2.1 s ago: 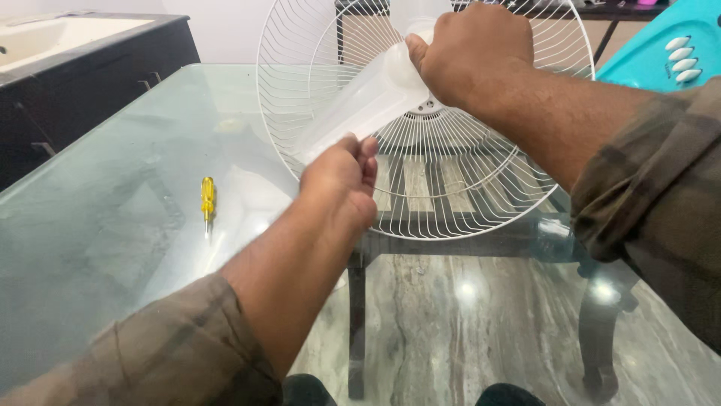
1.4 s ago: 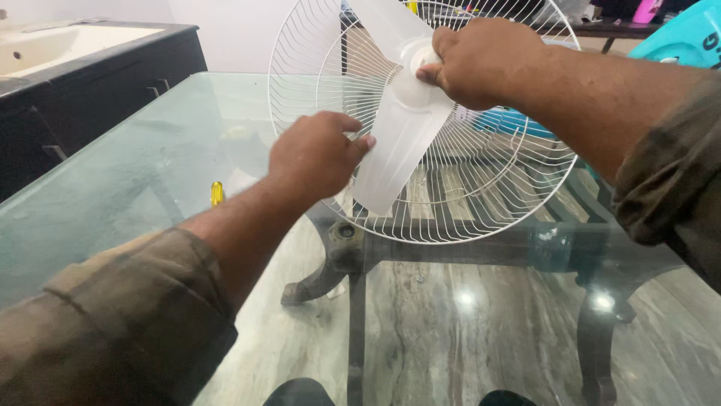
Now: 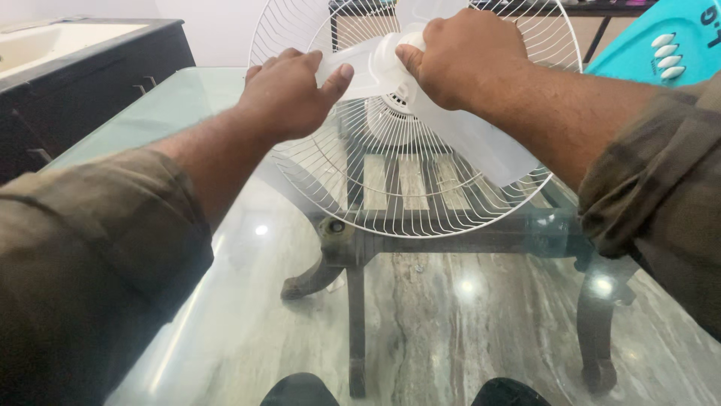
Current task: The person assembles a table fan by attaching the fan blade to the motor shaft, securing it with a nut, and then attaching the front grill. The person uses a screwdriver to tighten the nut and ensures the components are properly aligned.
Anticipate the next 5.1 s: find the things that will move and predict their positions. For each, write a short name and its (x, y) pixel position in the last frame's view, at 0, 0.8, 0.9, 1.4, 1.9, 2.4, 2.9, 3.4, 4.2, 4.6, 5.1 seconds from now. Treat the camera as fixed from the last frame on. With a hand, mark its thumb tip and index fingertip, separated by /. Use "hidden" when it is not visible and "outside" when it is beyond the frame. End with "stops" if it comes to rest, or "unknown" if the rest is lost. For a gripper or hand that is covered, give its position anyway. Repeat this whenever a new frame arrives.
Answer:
translucent white three-blade fan propeller: (403, 65) (404, 61) (403, 63) (402, 65) (411, 60) (412, 58) (411, 54) (412, 60) (417, 56) stops
white round plastic blade cap nut: (401, 52) (407, 47) (405, 46) (405, 48) (419, 46) (419, 47) (419, 45) (419, 50) (421, 43) stops
left hand: (347, 69)/(314, 66) (351, 68)/(306, 17) (337, 87)/(298, 54) (508, 266)/(484, 189) (342, 135)/(299, 75) (322, 161)/(297, 128) (318, 160)/(280, 125) (314, 162)/(284, 126) (316, 160)/(286, 123) (321, 161)/(287, 127) (410, 106)/(386, 30)
right hand: (406, 49)/(447, 49) (404, 49)/(450, 65) (405, 50)/(450, 68) (398, 49)/(443, 61) (412, 65)/(451, 57) (438, 70)/(444, 24) (419, 64)/(437, 39) (413, 80)/(439, 36) (416, 123)/(431, 82) (498, 148)/(548, 99) (496, 188)/(581, 136)

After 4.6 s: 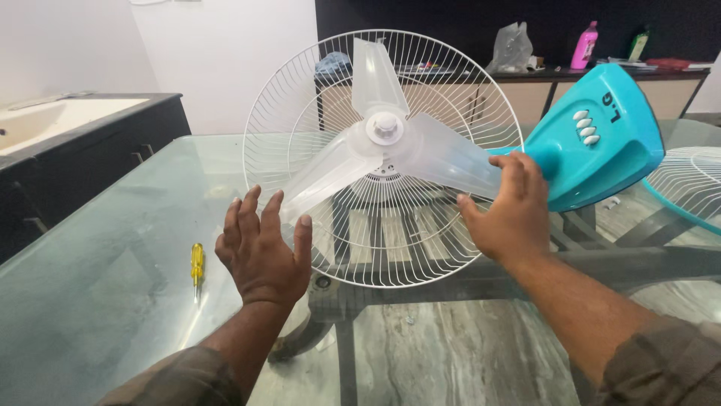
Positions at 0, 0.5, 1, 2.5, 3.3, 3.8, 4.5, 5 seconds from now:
left hand: (307, 219)/(277, 191) (382, 168)/(358, 109) (385, 169)/(358, 127) (388, 166)/(373, 98) (384, 136)/(378, 109) (391, 132)/(366, 119) (399, 123)/(364, 123) (386, 128)/(364, 79)
right hand: (462, 198)/(496, 156) (466, 233)/(531, 184) (468, 233)/(531, 186) (457, 250)/(473, 201) (441, 256)/(454, 204) (442, 256)/(455, 204) (443, 256)/(453, 204) (446, 252)/(457, 201)

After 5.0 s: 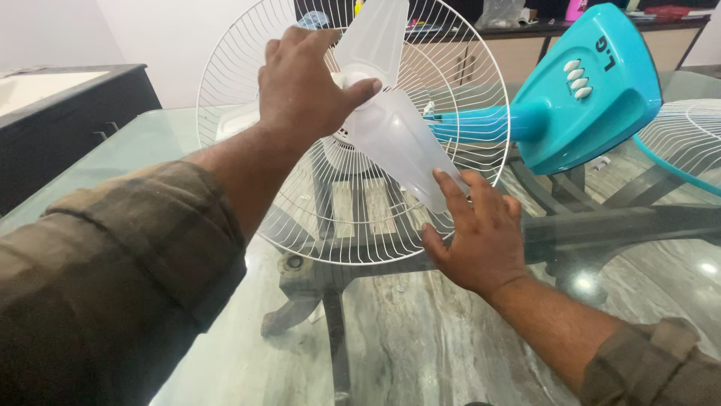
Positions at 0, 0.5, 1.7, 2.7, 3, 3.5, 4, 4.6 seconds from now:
white round plastic blade cap nut: (354, 83) (354, 86) (356, 89) (196, 135) (196, 211) (211, 237) stops
left hand: (358, 92)/(331, 34) (352, 101)/(307, 66) (354, 84)/(319, 50) (210, 130)/(180, 122) (204, 210)/(182, 199) (200, 157)/(189, 162) (340, 93)/(342, 136) (358, 87)/(355, 103)
right hand: (427, 228)/(439, 172) (429, 229)/(440, 170) (433, 229)/(447, 168) (431, 226)/(443, 167) (431, 222)/(445, 166) (430, 224)/(458, 164) (423, 148)/(433, 141) (406, 180)/(411, 179)

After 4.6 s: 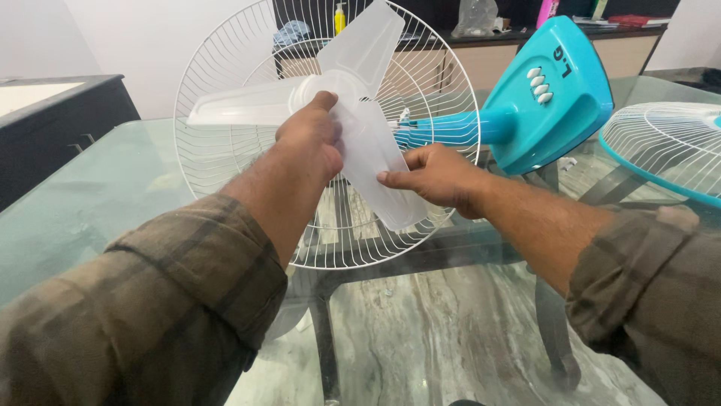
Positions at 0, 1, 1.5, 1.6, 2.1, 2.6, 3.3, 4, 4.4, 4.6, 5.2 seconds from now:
translucent white three-blade fan propeller: (336, 106) (30, 153) (63, 214) (76, 211) (99, 218) (96, 221) (33, 197) stops
turquoise table fan with white rear grill: (344, 130) (344, 130) (344, 130) (344, 130) (344, 130) (344, 130) (344, 130) (344, 130) (333, 117) (334, 121) (335, 130)
left hand: (332, 93)/(331, 108) (47, 149)/(70, 156) (85, 207)/(100, 206) (95, 207)/(108, 207) (102, 210)/(108, 209) (104, 204)/(92, 220) (223, 185)/(200, 187) (227, 217)/(238, 196) (226, 216)/(235, 195) (200, 172)/(205, 173) (188, 133)/(203, 128)
right hand: (382, 181)/(387, 180) (357, 228)/(376, 186) (356, 233)/(375, 182) (356, 234)/(375, 181) (357, 238)/(377, 183) (359, 243)/(378, 185) (359, 243)/(377, 182) (368, 199)/(392, 169) (345, 139)/(345, 82) (340, 148)/(340, 105) (327, 149)/(353, 112)

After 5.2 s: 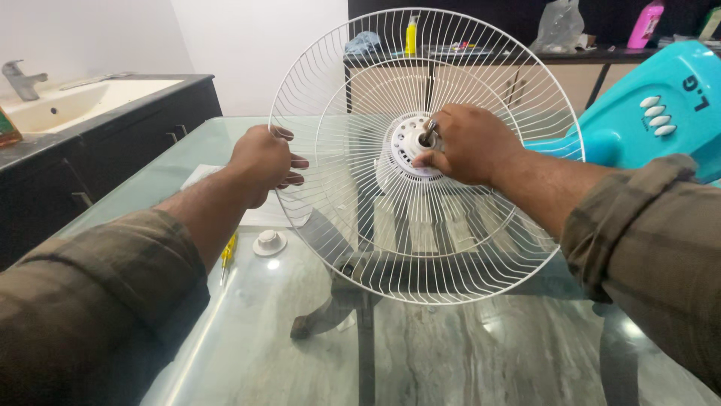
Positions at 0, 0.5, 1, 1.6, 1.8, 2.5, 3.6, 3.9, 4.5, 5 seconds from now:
left hand: (283, 138)/(295, 135) (283, 146)/(292, 135) (297, 147)/(308, 151) (291, 146)/(307, 154) (293, 147)/(310, 152) (296, 154)/(312, 162) (296, 151)/(300, 162) (257, 156)/(264, 162) (289, 242)/(264, 213) (292, 237)/(269, 216)
right hand: (413, 164)/(442, 130) (408, 148)/(446, 141) (431, 161)/(425, 121) (407, 142)/(438, 129) (409, 138)/(443, 132) (442, 163)/(457, 126) (440, 180)/(458, 138) (529, 163)/(565, 153) (574, 191)/(551, 215) (555, 191)/(544, 219)

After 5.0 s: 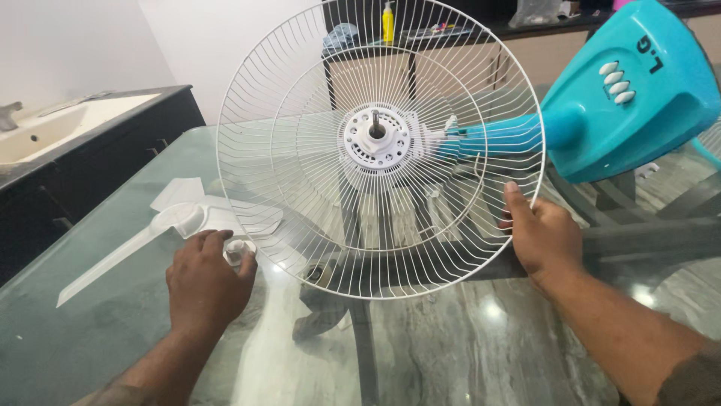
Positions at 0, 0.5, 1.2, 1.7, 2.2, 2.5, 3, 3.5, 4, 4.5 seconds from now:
white round plastic blade cap nut: (238, 250) (238, 251) (241, 252) (242, 251) (233, 248) (228, 257) (232, 254) (246, 259) (244, 262) (204, 252)
turquoise table fan with white rear grill: (376, 138) (379, 140) (379, 139) (376, 141) (372, 137) (368, 140) (367, 139) (368, 143) (371, 145) (370, 151)
left hand: (249, 252)/(226, 233) (250, 254)/(227, 238) (245, 255)/(230, 248) (251, 252)/(236, 237) (245, 252)/(237, 242) (245, 261)/(236, 248) (253, 260)/(245, 246) (262, 262)/(252, 248) (255, 260)/(241, 251) (214, 245)/(203, 235)
right hand: (509, 185)/(504, 212) (507, 192)/(505, 215) (501, 198)/(499, 211) (497, 203)/(500, 214) (498, 206)/(500, 210) (498, 204)/(503, 207) (501, 206)/(505, 211) (497, 208)/(503, 219) (515, 193)/(504, 218) (559, 189)/(532, 205)

